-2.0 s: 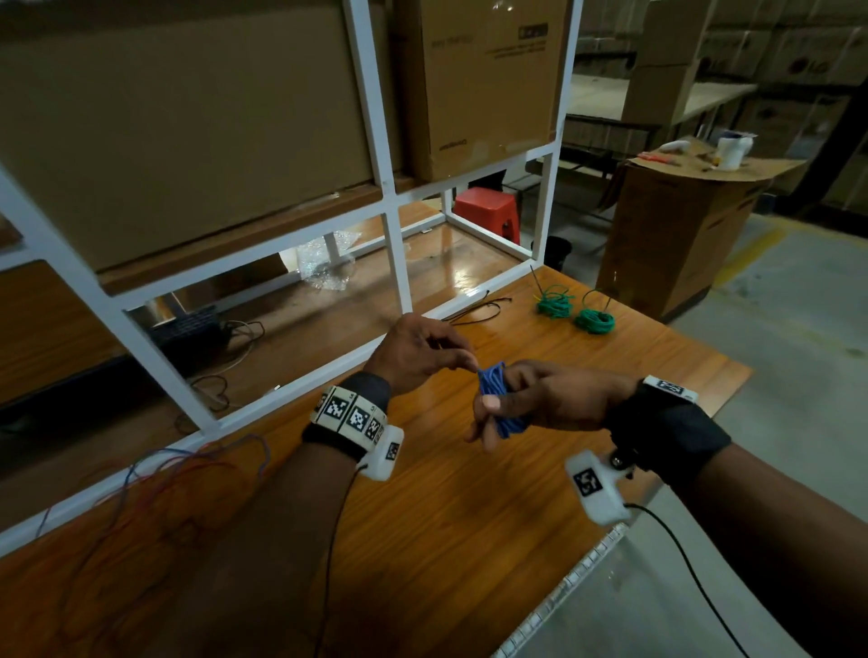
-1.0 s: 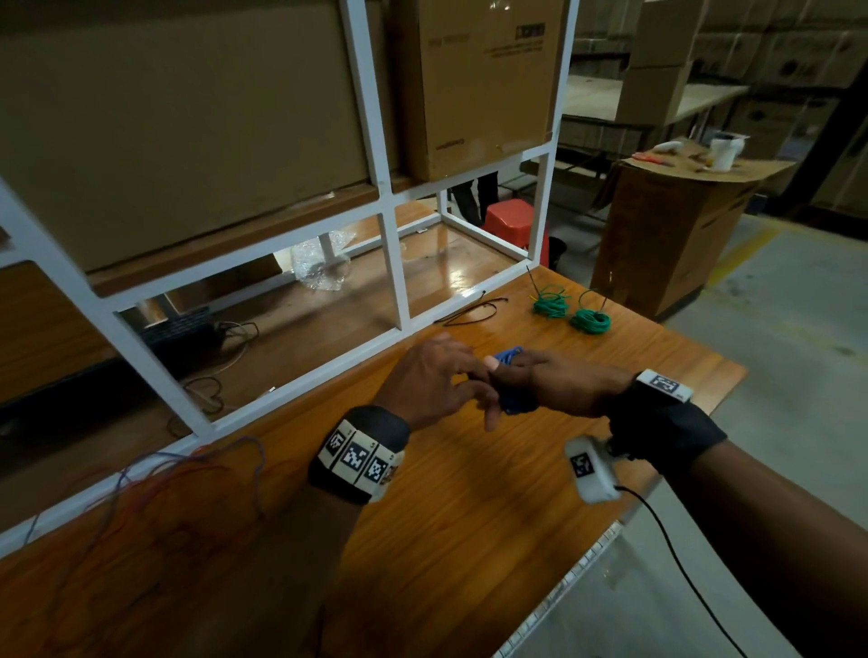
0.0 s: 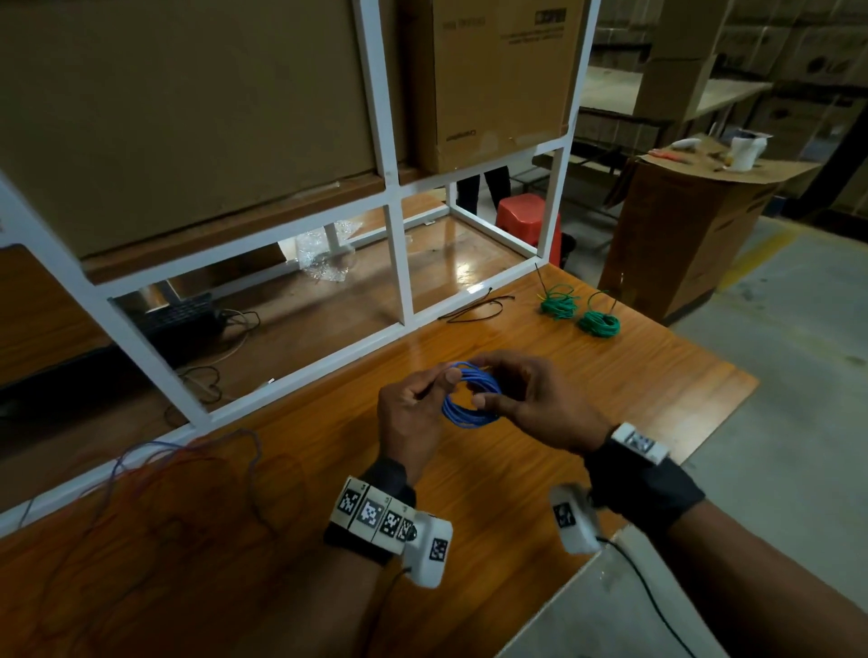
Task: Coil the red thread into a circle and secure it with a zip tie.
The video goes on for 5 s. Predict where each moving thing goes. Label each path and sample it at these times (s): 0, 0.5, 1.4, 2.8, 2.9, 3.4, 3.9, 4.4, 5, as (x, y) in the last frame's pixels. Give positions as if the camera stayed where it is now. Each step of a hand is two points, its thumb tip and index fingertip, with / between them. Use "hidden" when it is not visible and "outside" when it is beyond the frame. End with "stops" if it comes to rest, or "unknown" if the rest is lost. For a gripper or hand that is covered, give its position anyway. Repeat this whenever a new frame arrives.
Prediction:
blue wire: (469, 395) (502, 385) (442, 332) (440, 388) (441, 399) (427, 420) (435, 426) (427, 406) (424, 395)
black zip tie: (481, 315) (481, 315) (469, 314) (476, 384) (474, 389) (464, 417) (415, 412) (433, 415) (425, 401)
left hand: (453, 372)/(452, 362) (464, 340)/(478, 358) (425, 321)/(428, 317) (420, 377)/(418, 372) (420, 385)/(411, 380) (410, 409)/(398, 403) (419, 426)/(412, 410) (411, 399)/(400, 385) (408, 388)/(395, 372)
right hand: (476, 396)/(468, 370) (507, 364)/(495, 355) (488, 307)/(485, 315) (493, 389)/(492, 386) (496, 387)/(489, 388) (488, 417)/(488, 434) (439, 429)/(436, 437) (475, 400)/(462, 421) (458, 405)/(454, 396)

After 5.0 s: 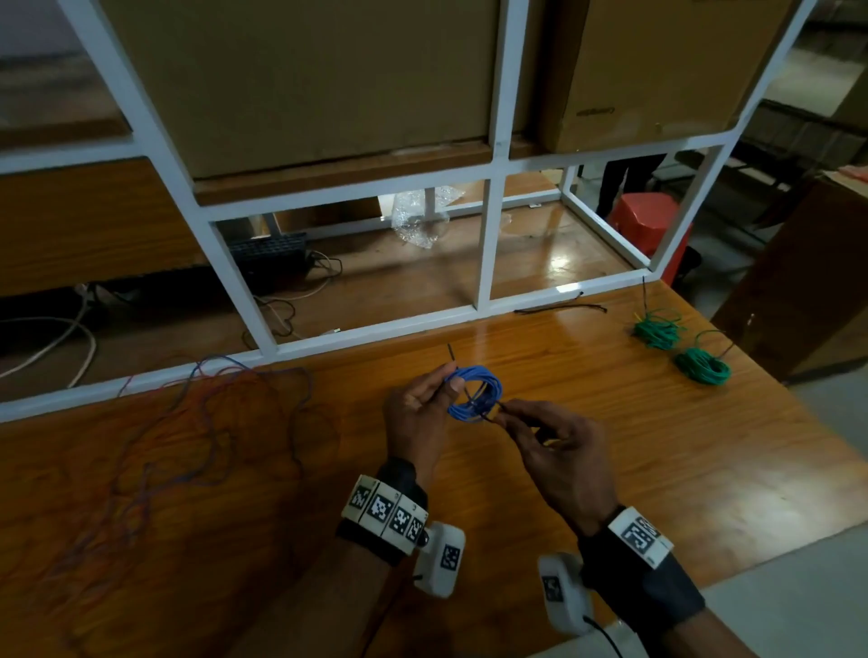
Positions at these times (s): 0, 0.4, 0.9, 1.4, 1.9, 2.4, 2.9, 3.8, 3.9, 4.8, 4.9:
blue wire: (473, 393) (462, 390) (469, 394) (475, 396) (480, 402) (476, 403) (496, 414) (515, 482) (522, 484) (786, 409) (785, 412)
black zip tie: (472, 400) (465, 366) (466, 359) (471, 359) (480, 363) (477, 372) (511, 369) (541, 423) (524, 443) (809, 375) (817, 374)
left hand: (458, 381)/(450, 361) (453, 379)/(442, 358) (463, 383)/(455, 357) (467, 383)/(458, 358) (474, 386)/(465, 359) (473, 386)/(467, 357) (494, 397)/(496, 374) (505, 453)/(511, 442) (500, 455)/(509, 442) (606, 443)/(610, 451) (605, 446)/(612, 452)
right hand: (504, 417)/(503, 406) (483, 370)/(478, 355) (488, 365)/(479, 349) (496, 369)/(489, 352) (507, 381)/(497, 357) (495, 395)/(481, 378) (528, 336)/(525, 348) (565, 362)/(563, 368) (563, 382)/(559, 389) (774, 411)/(778, 433) (776, 408)/(777, 433)

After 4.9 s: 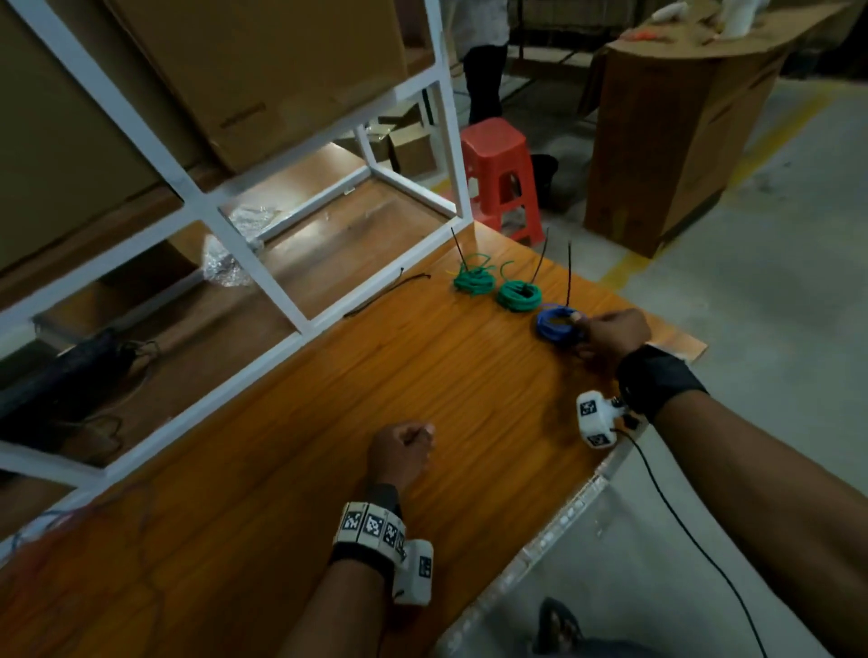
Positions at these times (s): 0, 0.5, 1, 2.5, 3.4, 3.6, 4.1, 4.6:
blue wire: (45, 594) (45, 594) (45, 594) (165, 590) (19, 556) outside outside (170, 599)
thin red thread: (2, 651) (2, 651) (2, 651) outside outside outside (105, 606) (86, 608)
left hand: (430, 427)/(433, 432) (333, 495)/(337, 497) outside outside outside outside outside outside
right hand: (571, 314)/(581, 335) (410, 457)/(415, 469) (178, 643)/(164, 647) (156, 464)/(143, 494) outside outside (192, 605)/(176, 625) (273, 515)/(245, 542)

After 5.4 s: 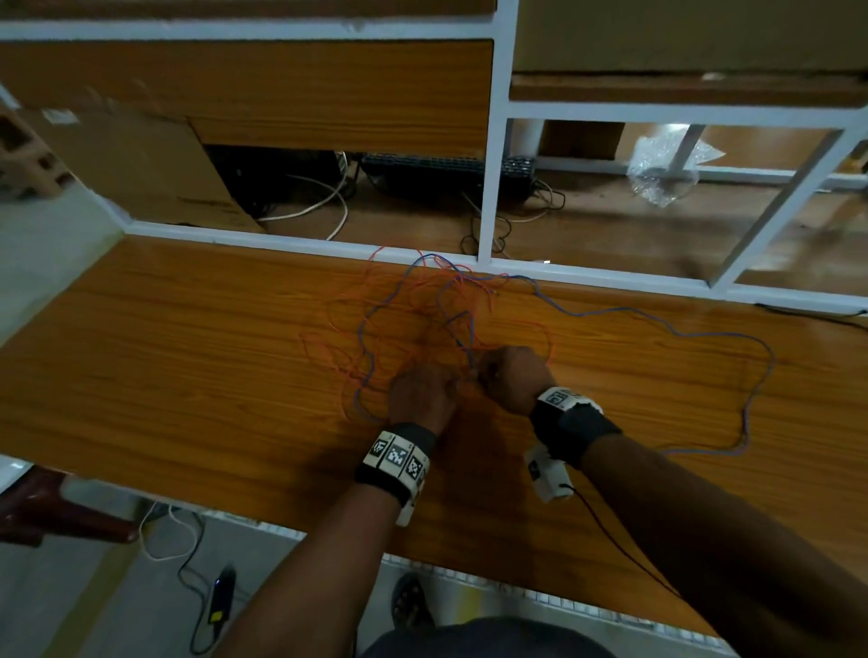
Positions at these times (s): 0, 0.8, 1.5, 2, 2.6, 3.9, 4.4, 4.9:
blue wire: (471, 346) (505, 388) (571, 403) outside outside (671, 382) (715, 353) (708, 320)
left hand: (460, 378)/(458, 380) (437, 364)/(439, 367) (559, 413)/(572, 352) (696, 449)/(686, 435) (835, 451)/(813, 443) (742, 410)/(764, 416) (626, 340)/(625, 326) (706, 317)/(701, 324)
right hand: (482, 376)/(487, 382) (553, 437)/(546, 436) (644, 447)/(613, 442) (818, 573)/(802, 572) (828, 493)/(866, 519) (721, 379)/(700, 360) (824, 355)/(835, 341) (717, 341)/(704, 320)

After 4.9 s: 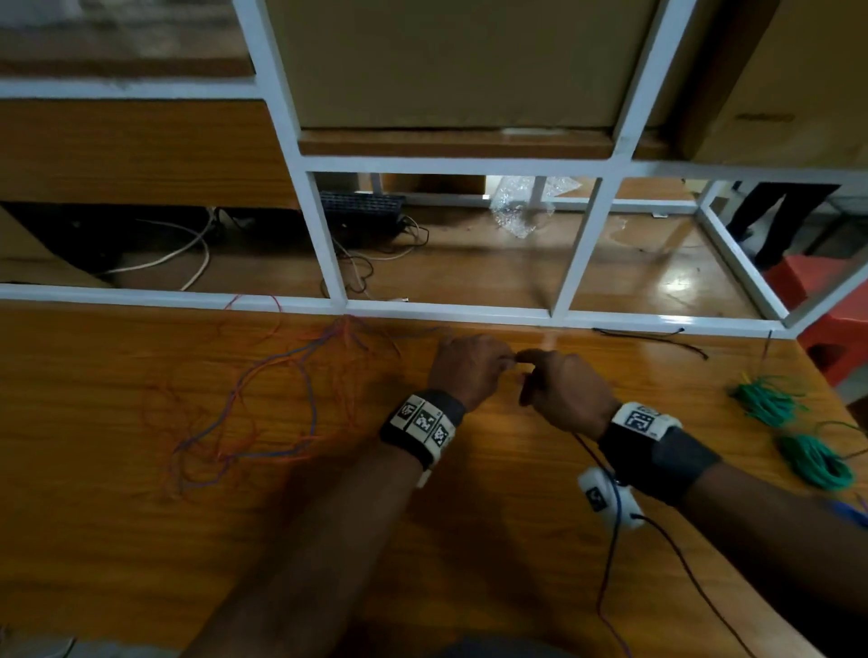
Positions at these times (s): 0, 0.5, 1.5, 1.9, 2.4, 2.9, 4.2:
blue wire: (515, 358) (474, 325) (495, 330) (480, 346) (428, 289) (395, 292) (361, 264)
left hand: (511, 357)/(511, 363) (403, 318)/(414, 311) (494, 328)/(493, 329) (402, 341)/(404, 339) (385, 317)/(388, 314) (386, 293)/(388, 294) (315, 319)/(320, 321)
right hand: (519, 380)/(512, 359) (539, 324)/(534, 333) (492, 329)/(490, 326) (559, 351)/(557, 350) (475, 294)/(465, 304) (405, 301)/(413, 281) (411, 216)/(412, 224)

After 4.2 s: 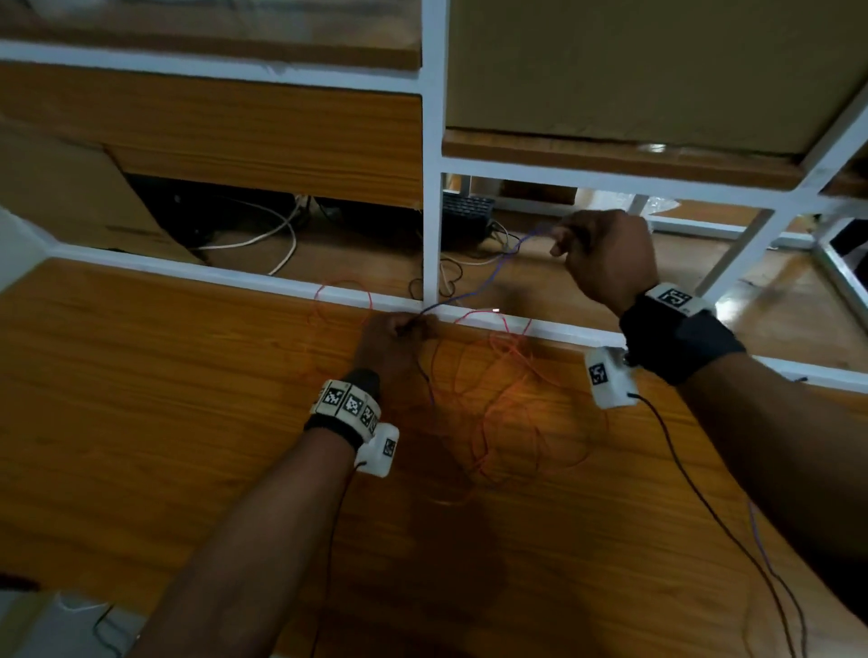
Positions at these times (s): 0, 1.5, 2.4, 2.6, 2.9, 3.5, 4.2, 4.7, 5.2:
blue wire: (491, 277) (483, 206) (493, 289) (573, 273) (745, 357) outside (850, 610) (785, 595) outside
left hand: (428, 326)/(434, 330) (400, 255)/(408, 261) (498, 226)/(511, 229) (579, 178)/(580, 199) (700, 346)/(693, 296) outside/(855, 478) (815, 603)/(786, 606) (792, 546)/(778, 534) (853, 475)/outside
right hand: (561, 233)/(555, 240) (591, 213)/(593, 211) (462, 337)/(467, 333) (565, 323)/(539, 333) (767, 397)/(716, 422) outside outside (771, 627)/(727, 586) outside

